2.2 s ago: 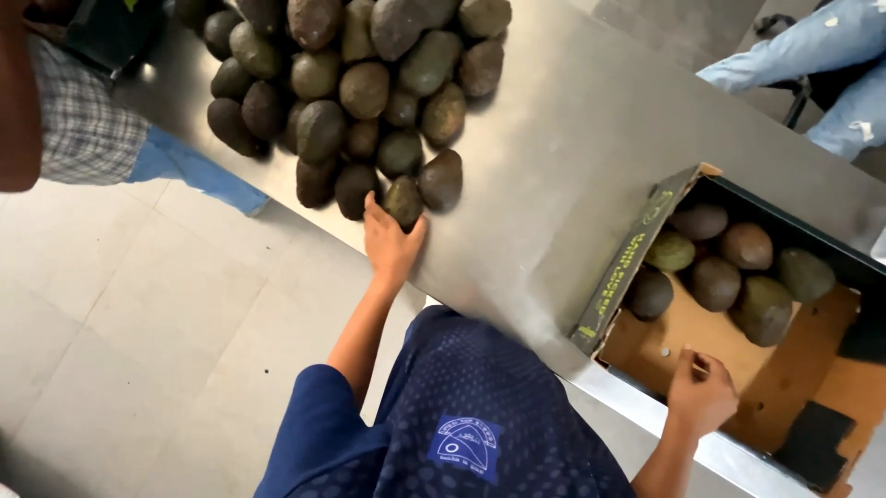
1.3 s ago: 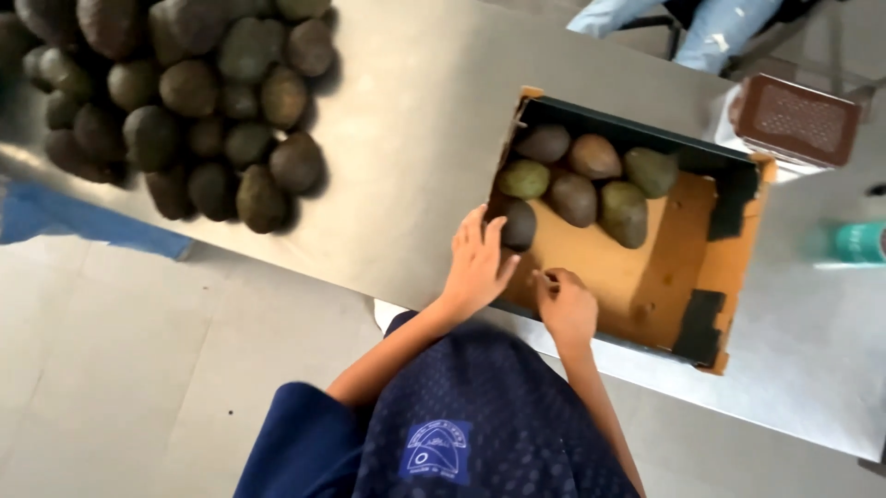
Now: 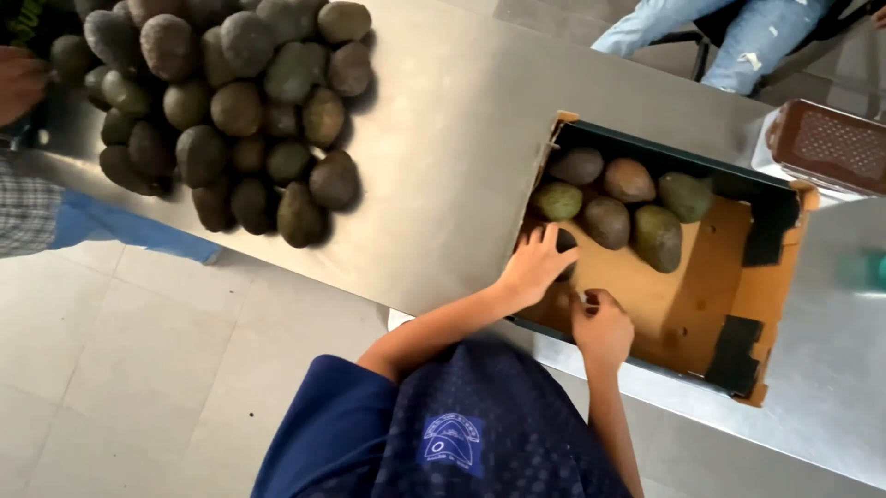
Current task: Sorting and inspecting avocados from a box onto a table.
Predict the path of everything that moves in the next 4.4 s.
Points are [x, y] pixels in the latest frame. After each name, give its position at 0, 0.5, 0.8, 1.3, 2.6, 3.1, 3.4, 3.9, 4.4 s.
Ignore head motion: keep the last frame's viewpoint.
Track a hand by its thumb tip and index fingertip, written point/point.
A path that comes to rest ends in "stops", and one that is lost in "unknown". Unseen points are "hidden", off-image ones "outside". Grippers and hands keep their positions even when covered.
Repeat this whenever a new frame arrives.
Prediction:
dark avocado: [561, 250] [557, 244] [534, 280] [434, 253] [171, 218] [182, 217] stops
left hand: [543, 272]/[574, 252] [561, 277]/[562, 225] [521, 310]/[534, 256] [432, 283]/[422, 234] [196, 210]/[152, 218] [206, 205]/[158, 222] [210, 208]/[168, 221] [210, 207]/[170, 217] [208, 206]/[159, 225]
right hand: [573, 294]/[588, 294] [587, 291]/[598, 292] [558, 274]/[557, 261] [440, 252]/[455, 232] [357, 265]/[364, 246] [364, 267]/[373, 250] [375, 266]/[384, 251] [375, 266]/[383, 256] [385, 271]/[392, 263]

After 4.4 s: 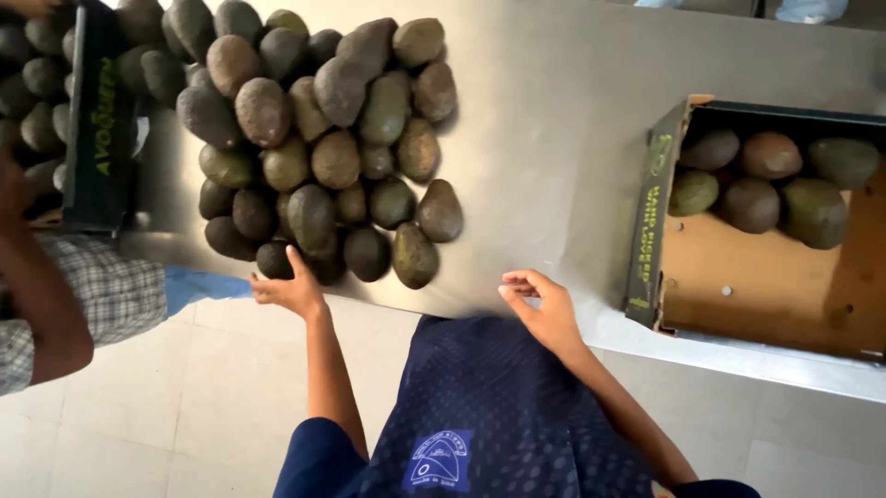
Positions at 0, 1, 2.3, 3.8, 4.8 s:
light green avocado: [691, 192] [682, 190] [581, 254] [409, 176] [415, 188]
left hand: [291, 247]/[248, 274] [673, 220]/[687, 186] [604, 269]/[562, 236] [429, 186]/[388, 160] [608, 278]/[608, 257]
right hand: [505, 290]/[507, 279] [720, 303]/[730, 294] [677, 279]/[692, 269] [622, 256]/[651, 235] [640, 251]/[668, 235]

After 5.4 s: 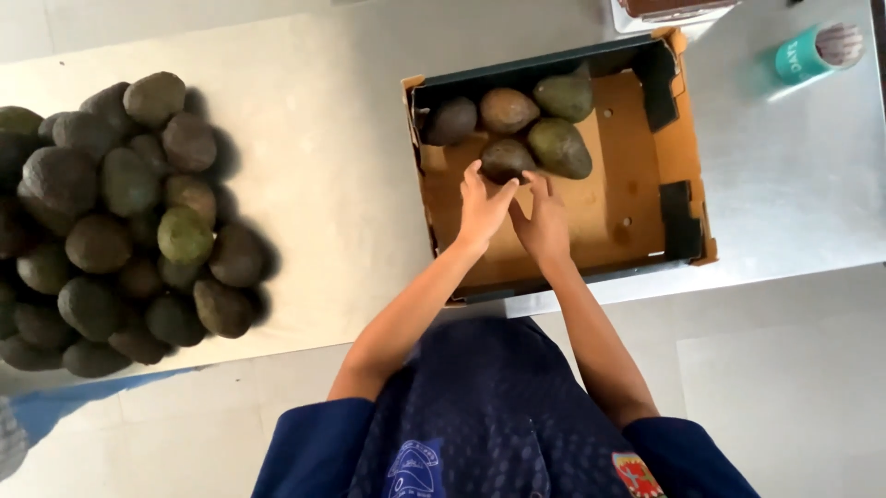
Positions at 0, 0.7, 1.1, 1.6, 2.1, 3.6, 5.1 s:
round brown avocado: [507, 159] [506, 185] [467, 215] [289, 264] [138, 291] [101, 293] [101, 293]
large green avocado: [559, 148] [559, 148] [559, 148] [559, 148] [559, 148] [559, 148] [516, 161]
left hand: [514, 181]/[477, 158] [512, 180]/[488, 167] [472, 230]/[446, 189] [310, 283]/[257, 249] [182, 295]/[102, 283] [222, 264]/[153, 252] [480, 254]/[467, 235]
right hand: [510, 202]/[525, 172] [538, 179]/[532, 175] [488, 196]/[472, 190] [301, 255]/[308, 233] [283, 280]/[288, 258] [373, 268]/[375, 256] [513, 200]/[545, 156]

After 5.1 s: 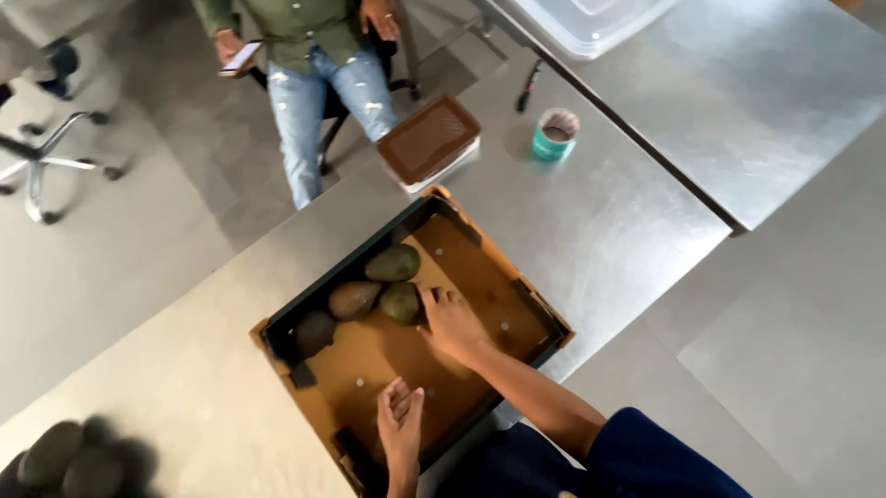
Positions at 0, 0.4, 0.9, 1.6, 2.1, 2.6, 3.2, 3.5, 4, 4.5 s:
large green avocado: [401, 302] [400, 303] [418, 338] [309, 469] outside outside outside outside outside outside
left hand: [418, 393]/[402, 380] [422, 388]/[409, 377] [398, 411]/[393, 396] [302, 487]/[305, 458] outside outside outside outside [289, 485]/[250, 477] [353, 389]/[324, 369]
right hand: [420, 331]/[424, 284] [410, 329]/[414, 278] [414, 335]/[427, 325] [321, 479]/[329, 435] outside outside outside outside/[259, 490] [327, 478]/[323, 437] [412, 418]/[410, 398]

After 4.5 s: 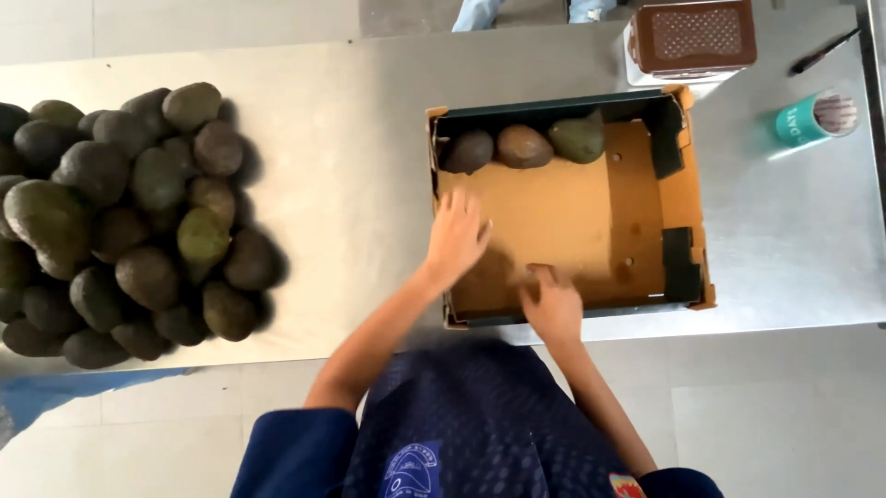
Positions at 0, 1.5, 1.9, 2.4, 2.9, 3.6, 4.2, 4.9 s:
dark purple avocado: [468, 151] [361, 292] [219, 298] outside outside outside outside outside
left hand: [486, 224]/[478, 189] [378, 301]/[364, 262] [215, 313]/[245, 279] outside outside outside outside [13, 262]/outside
right hand: [523, 281]/[533, 264] [404, 326]/[420, 272] [394, 268]/[408, 231] [470, 234]/[510, 205] [476, 243]/[512, 215] [476, 240]/[508, 221] stops

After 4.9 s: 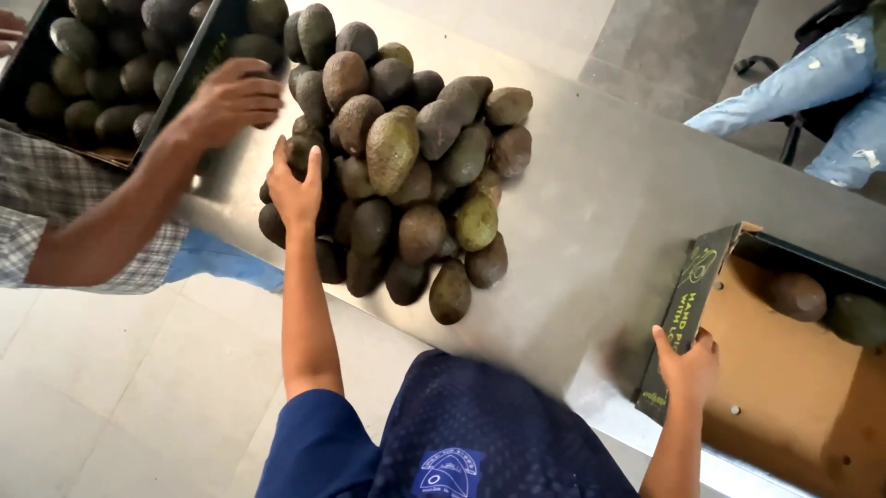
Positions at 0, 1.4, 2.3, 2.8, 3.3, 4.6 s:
reddish brown avocado: [796, 296] [795, 281] [698, 327] [686, 315] [749, 363] [549, 222]
left hand: [316, 149]/[278, 135] [696, 399]/[701, 385] [686, 392]/[683, 385] [697, 406]/[692, 392] [618, 365]/[621, 341] [557, 252]/[545, 202]
right hand: [658, 331]/[697, 329] [737, 303]/[789, 283] [666, 341]/[703, 301] [654, 326]/[687, 287] [714, 370]/[762, 337] [559, 314]/[584, 286]

